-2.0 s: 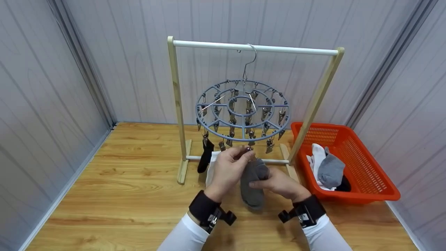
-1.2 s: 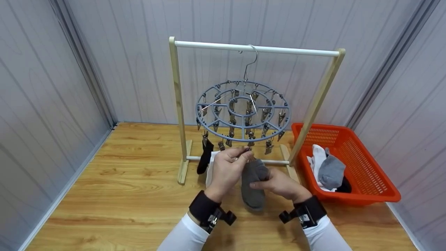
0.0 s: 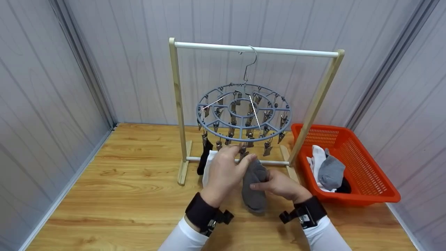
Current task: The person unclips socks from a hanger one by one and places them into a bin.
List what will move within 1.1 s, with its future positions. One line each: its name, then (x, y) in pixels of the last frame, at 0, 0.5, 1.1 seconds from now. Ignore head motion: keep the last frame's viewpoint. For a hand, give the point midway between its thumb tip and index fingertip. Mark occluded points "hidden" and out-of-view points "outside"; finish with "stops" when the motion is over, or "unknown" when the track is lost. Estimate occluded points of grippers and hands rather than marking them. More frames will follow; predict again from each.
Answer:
gray sock: (254, 186) (254, 186) (272, 172)
left hand: (248, 150) (237, 140) (232, 138)
right hand: (248, 184) (247, 184) (267, 166)

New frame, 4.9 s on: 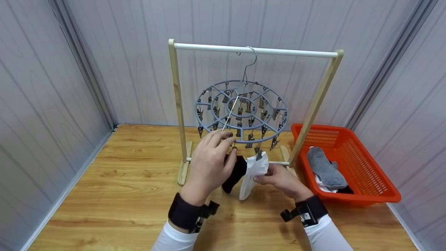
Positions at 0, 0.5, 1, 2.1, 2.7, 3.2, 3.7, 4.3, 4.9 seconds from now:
white sock: (252, 174) (253, 178) (251, 181) (249, 187) (248, 186) (250, 186) (251, 186) (251, 187) (256, 191)
left hand: (233, 142) (233, 141) (231, 135) (246, 149) (245, 150) (247, 152) stops
right hand: (251, 173) (249, 180) (248, 181) (245, 185) (245, 186) (246, 186) (248, 183) (249, 185) (253, 182)

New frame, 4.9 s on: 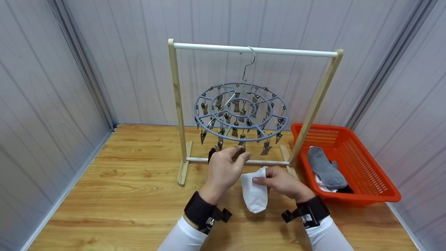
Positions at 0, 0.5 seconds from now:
white sock: (254, 190) (262, 183)
right hand: (252, 181) (260, 174)

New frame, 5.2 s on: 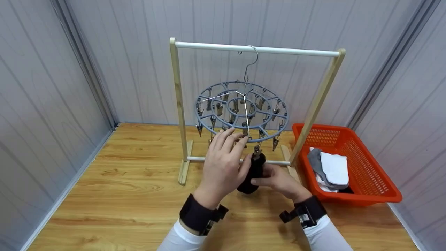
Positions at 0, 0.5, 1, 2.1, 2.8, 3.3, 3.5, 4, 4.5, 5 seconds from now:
black sock: (254, 174) (253, 175) (255, 181) (251, 187) (249, 187) (250, 187) (250, 187) (252, 186) (255, 189) (259, 182)
left hand: (246, 144) (246, 144) (248, 143) (247, 157) (245, 154) (246, 155) (245, 155) (244, 154) stops
right hand: (248, 174) (249, 175) (249, 175) (245, 181) (243, 183) (242, 182) (243, 182) (245, 181) (248, 179) (254, 172)

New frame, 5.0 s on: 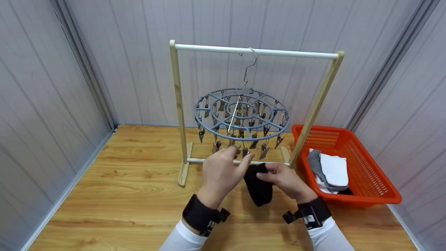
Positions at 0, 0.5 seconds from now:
black sock: (259, 184) (271, 174)
left hand: (243, 153) (236, 145)
right hand: (254, 174) (268, 163)

